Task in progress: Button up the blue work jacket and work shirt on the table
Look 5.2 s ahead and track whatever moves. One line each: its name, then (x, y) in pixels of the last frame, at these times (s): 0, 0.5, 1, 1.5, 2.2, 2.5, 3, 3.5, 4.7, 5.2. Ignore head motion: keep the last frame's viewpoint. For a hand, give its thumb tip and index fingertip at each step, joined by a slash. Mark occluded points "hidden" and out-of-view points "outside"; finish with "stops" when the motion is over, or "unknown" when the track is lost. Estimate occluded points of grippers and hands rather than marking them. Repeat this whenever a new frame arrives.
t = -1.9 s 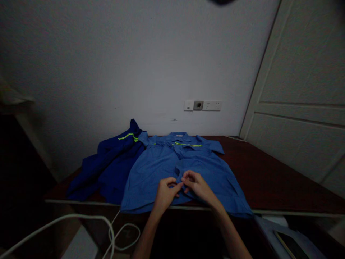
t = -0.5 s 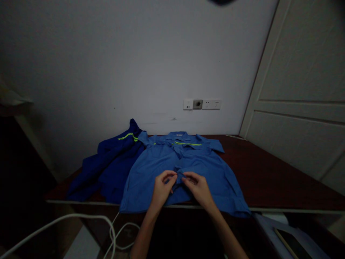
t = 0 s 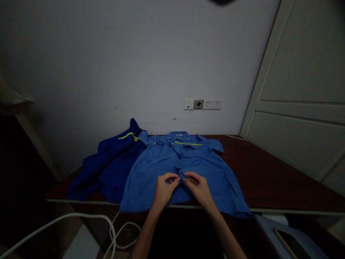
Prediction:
light blue work shirt: (182, 165) (182, 164) (178, 168) (178, 168) (178, 166) (177, 165) (179, 161) (179, 149) (184, 146) (185, 148)
left hand: (179, 178)/(181, 179) (176, 177)/(176, 175) (162, 169)/(160, 164) (154, 160)/(153, 159) (157, 158)/(158, 160) (158, 161)/(161, 161) (160, 148)/(162, 149) (172, 116)/(172, 109) (179, 99)/(178, 98) (184, 96)/(184, 96)
right hand: (183, 179)/(182, 177) (189, 171)/(189, 172) (190, 143)/(189, 142) (188, 137)/(188, 137) (189, 137)/(188, 137) (189, 136)/(188, 136) (189, 120)/(184, 120) (194, 93)/(190, 94) (199, 94)/(196, 91) (186, 104)/(185, 99)

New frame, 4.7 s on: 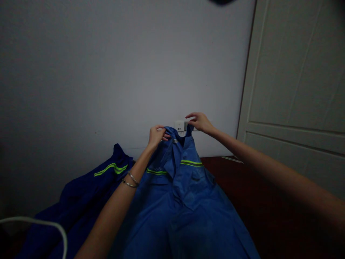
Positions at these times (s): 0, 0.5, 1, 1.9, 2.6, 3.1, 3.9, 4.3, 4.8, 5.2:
light blue work shirt: (175, 194) (176, 198) (173, 197) (189, 188) (197, 184) (135, 173) (102, 220) (87, 211) stops
left hand: (167, 129)/(166, 128) (172, 127)/(172, 126) (168, 126)/(168, 124) (186, 136)/(182, 125) (197, 139)/(195, 135) (126, 107)/(128, 105) (135, 153)/(132, 147) (167, 167)/(161, 159) (174, 184)/(169, 177) (173, 185)/(170, 179)
right hand: (189, 123)/(185, 119) (175, 135)/(174, 128) (177, 122)/(176, 117) (170, 74)/(171, 69) (172, 75)/(172, 72) (171, 100)/(172, 96) (186, 152)/(183, 152) (185, 176)/(185, 169) (182, 186)/(182, 180) (182, 186)/(182, 181)

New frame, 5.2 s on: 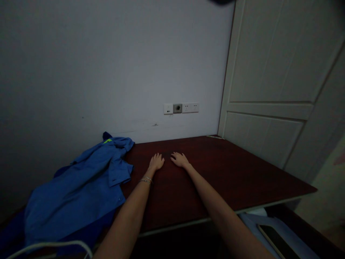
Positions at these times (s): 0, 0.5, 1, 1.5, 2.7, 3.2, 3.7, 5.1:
light blue work shirt: (84, 187) (84, 187) (84, 187) (84, 187) (89, 195) (94, 190) (94, 191) (112, 140)
left hand: (164, 159)/(161, 155) (164, 159)/(161, 156) (164, 159)/(161, 156) (164, 159)/(161, 156) (131, 144)/(129, 138) (121, 147)/(114, 142) (115, 142)/(116, 142) (110, 58)/(112, 62)
right hand: (171, 159)/(171, 155) (171, 159)/(171, 155) (171, 158)/(171, 155) (171, 159)/(171, 155) (172, 160)/(171, 156) (172, 159)/(171, 156) (172, 159)/(171, 156) (133, 126)/(129, 117)

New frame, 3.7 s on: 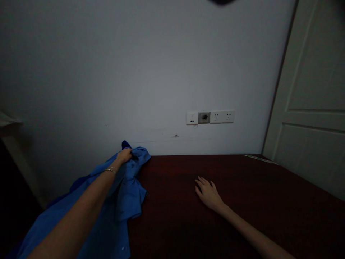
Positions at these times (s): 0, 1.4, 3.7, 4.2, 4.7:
light blue work shirt: (108, 205) (114, 156) hidden hidden (134, 90)
left hand: (131, 154)/(133, 153) (124, 61)/(128, 65) (154, 16)/(157, 18) unknown
right hand: (197, 187)/(195, 181) (149, 144)/(144, 131) outside outside outside

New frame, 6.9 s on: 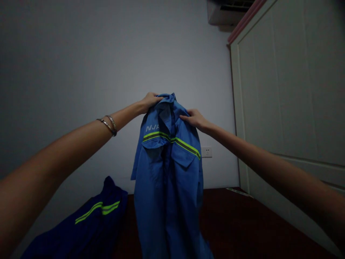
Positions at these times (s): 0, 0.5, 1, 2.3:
light blue work shirt: (170, 176) (181, 168) (178, 167) (181, 154)
left hand: (167, 99)/(166, 99) (158, 101)/(156, 101) unknown
right hand: (179, 118)/(179, 119) (191, 101)/(194, 103) (186, 100)/(194, 103) (191, 91)/(199, 91)

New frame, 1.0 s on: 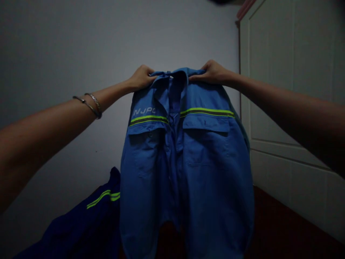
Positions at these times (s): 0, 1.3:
light blue work shirt: (182, 158) (185, 144)
right hand: (190, 79)/(200, 83) (198, 64)/(207, 66)

